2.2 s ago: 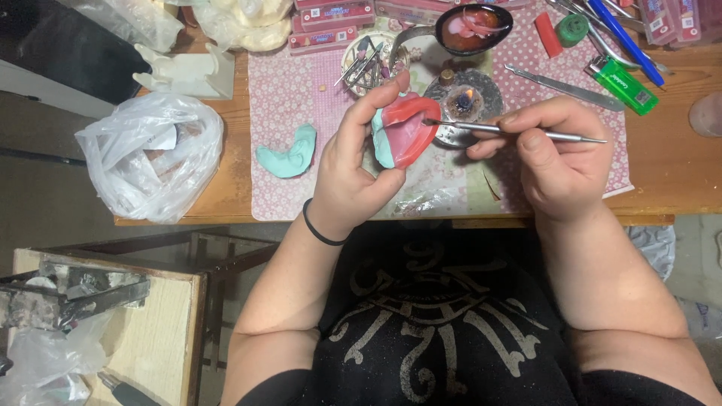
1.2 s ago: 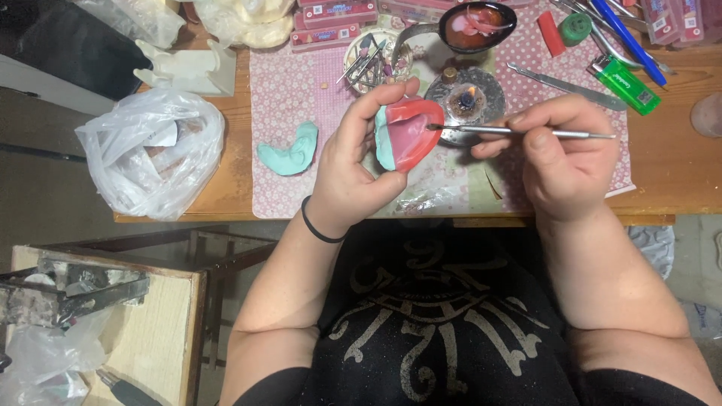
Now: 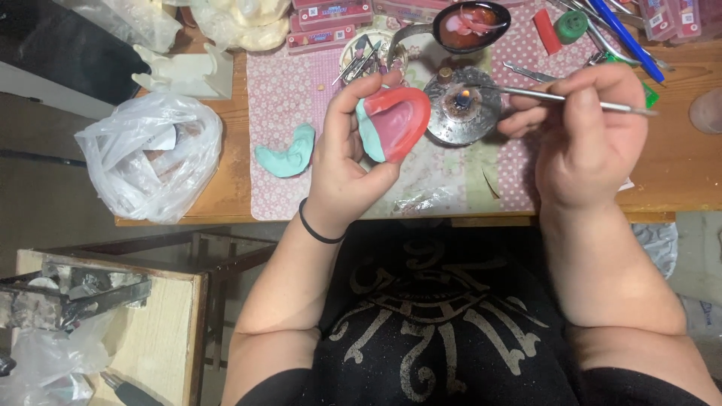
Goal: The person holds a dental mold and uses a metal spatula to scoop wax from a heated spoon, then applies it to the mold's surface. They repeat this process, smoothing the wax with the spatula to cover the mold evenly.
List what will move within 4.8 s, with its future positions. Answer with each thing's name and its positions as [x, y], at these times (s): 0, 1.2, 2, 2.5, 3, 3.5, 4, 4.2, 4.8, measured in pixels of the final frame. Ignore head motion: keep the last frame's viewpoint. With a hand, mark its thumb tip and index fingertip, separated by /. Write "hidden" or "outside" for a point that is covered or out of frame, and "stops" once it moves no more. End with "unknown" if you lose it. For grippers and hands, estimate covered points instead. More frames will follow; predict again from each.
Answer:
teal dental mold with red wax rim: [393, 124] [363, 117] [392, 133] [405, 137] [405, 140] [393, 129] [396, 131] [400, 128] [403, 131]
metal wax spatula: [561, 98] [571, 95] [557, 58] [510, 135] [499, 142] [545, 106] stops
left hand: [399, 154]/[378, 80] [389, 160]/[352, 79] [396, 166]/[385, 80] [397, 164]/[402, 92] [398, 165]/[402, 92] [378, 149]/[395, 74] [383, 158]/[405, 80] [390, 155]/[406, 82] [396, 154]/[409, 87]
right hand: [571, 88]/[554, 91] [582, 81]/[564, 85] [570, 50]/[559, 46] [523, 142]/[506, 127] [512, 146]/[495, 131] [543, 91]/[533, 94] [546, 94]/[535, 95] stops

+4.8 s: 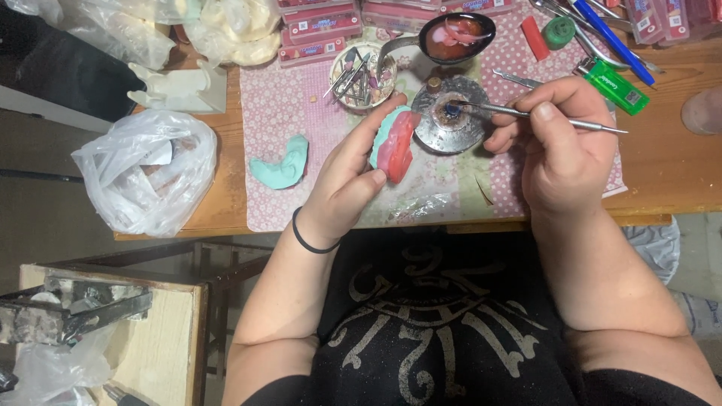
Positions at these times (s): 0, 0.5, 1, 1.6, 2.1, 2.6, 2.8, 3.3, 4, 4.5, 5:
teal dental mold with red wax rim: [394, 143] [395, 147] [399, 152] [400, 155] stops
metal wax spatula: [538, 117] [538, 118] [510, 151] [492, 162] [495, 157] [496, 151] [495, 150] [497, 158] [496, 167] [493, 177] [492, 178]
left hand: [386, 167]/[399, 99] [387, 171]/[401, 102] [392, 178]/[405, 109] [389, 184]/[407, 112] [387, 188]/[407, 113] [389, 185]/[405, 114] [388, 187]/[405, 114] [386, 189]/[405, 112] [386, 189]/[408, 115] [388, 183]/[401, 114] [387, 182]/[401, 115]
right hand: [538, 105]/[526, 106] [536, 106]/[528, 107] [512, 153]/[490, 141] [493, 166]/[475, 152] [495, 160]/[478, 147] [497, 156]/[481, 141] [498, 154]/[481, 138] [494, 173]/[474, 156] [492, 180]/[472, 169] stops

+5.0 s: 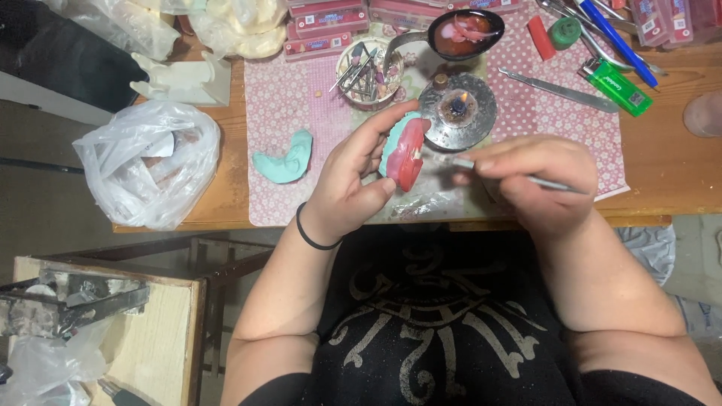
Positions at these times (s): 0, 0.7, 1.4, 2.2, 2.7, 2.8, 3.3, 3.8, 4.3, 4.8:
teal dental mold with red wax rim: [404, 151] [405, 153] [406, 135] [414, 139] [414, 135] [414, 135] [410, 134] [411, 134] [411, 138] [413, 141]
metal wax spatula: [501, 173] [494, 169] [543, 72] [509, 143] [553, 70] [545, 70] [517, 136] [508, 150] [510, 143] [514, 143]
left hand: [394, 175]/[410, 108] [398, 178]/[413, 110] [410, 174]/[403, 92] [422, 182]/[408, 98] [421, 179]/[404, 93] [421, 179]/[403, 93] [418, 174]/[400, 93] [419, 176]/[401, 93] [419, 180]/[401, 96] [420, 184]/[404, 97]
right hand: [501, 178]/[481, 166] [498, 181]/[476, 162] [551, 63]/[535, 57] [515, 157]/[498, 145] [561, 61]/[541, 57] [554, 61]/[537, 57] [530, 140]/[511, 126] [519, 153]/[500, 140] [525, 155]/[506, 142] [529, 158]/[507, 144]

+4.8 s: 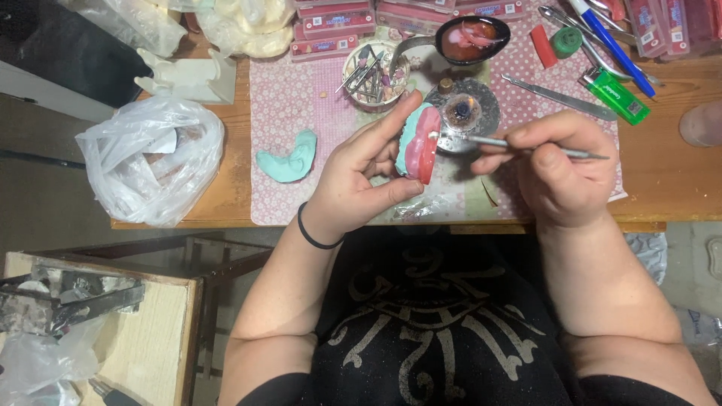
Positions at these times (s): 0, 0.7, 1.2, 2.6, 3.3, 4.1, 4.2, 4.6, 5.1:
metal wax spatula: [519, 145] [512, 152] [519, 152] [547, 113] [548, 76] [512, 138] [513, 143] [518, 142] [538, 116]
left hand: [425, 184]/[411, 98] [427, 186]/[413, 99] [425, 186]/[412, 100] [424, 180]/[403, 95] [418, 172]/[404, 93] stops
right hand: [533, 160]/[512, 147] [529, 159]/[506, 142] [537, 159]/[517, 145] [554, 101]/[537, 105] [560, 66]/[545, 64] [519, 147]/[506, 134] [520, 152]/[505, 138] [532, 147]/[514, 137] [533, 108]/[528, 107]

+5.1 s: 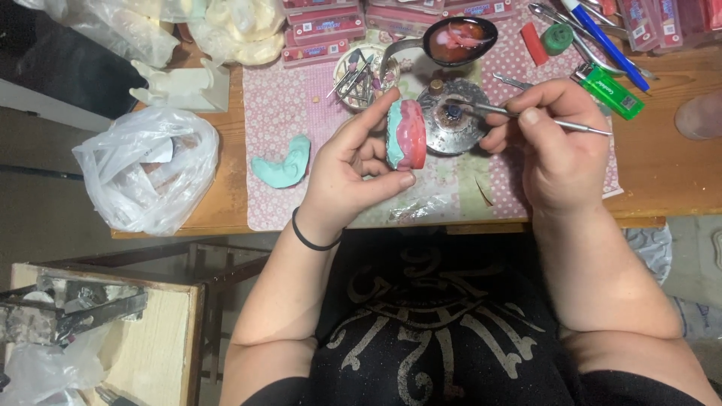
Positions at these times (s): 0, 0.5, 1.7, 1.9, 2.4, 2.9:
metal wax spatula: [528, 116] [530, 118] [535, 120] [536, 121] [536, 120] [527, 141]
right hand: [522, 108]/[518, 107] [527, 111]/[524, 109] [529, 114]/[525, 111] [529, 114]/[526, 111] [531, 113]/[525, 110] [524, 141]/[516, 133]

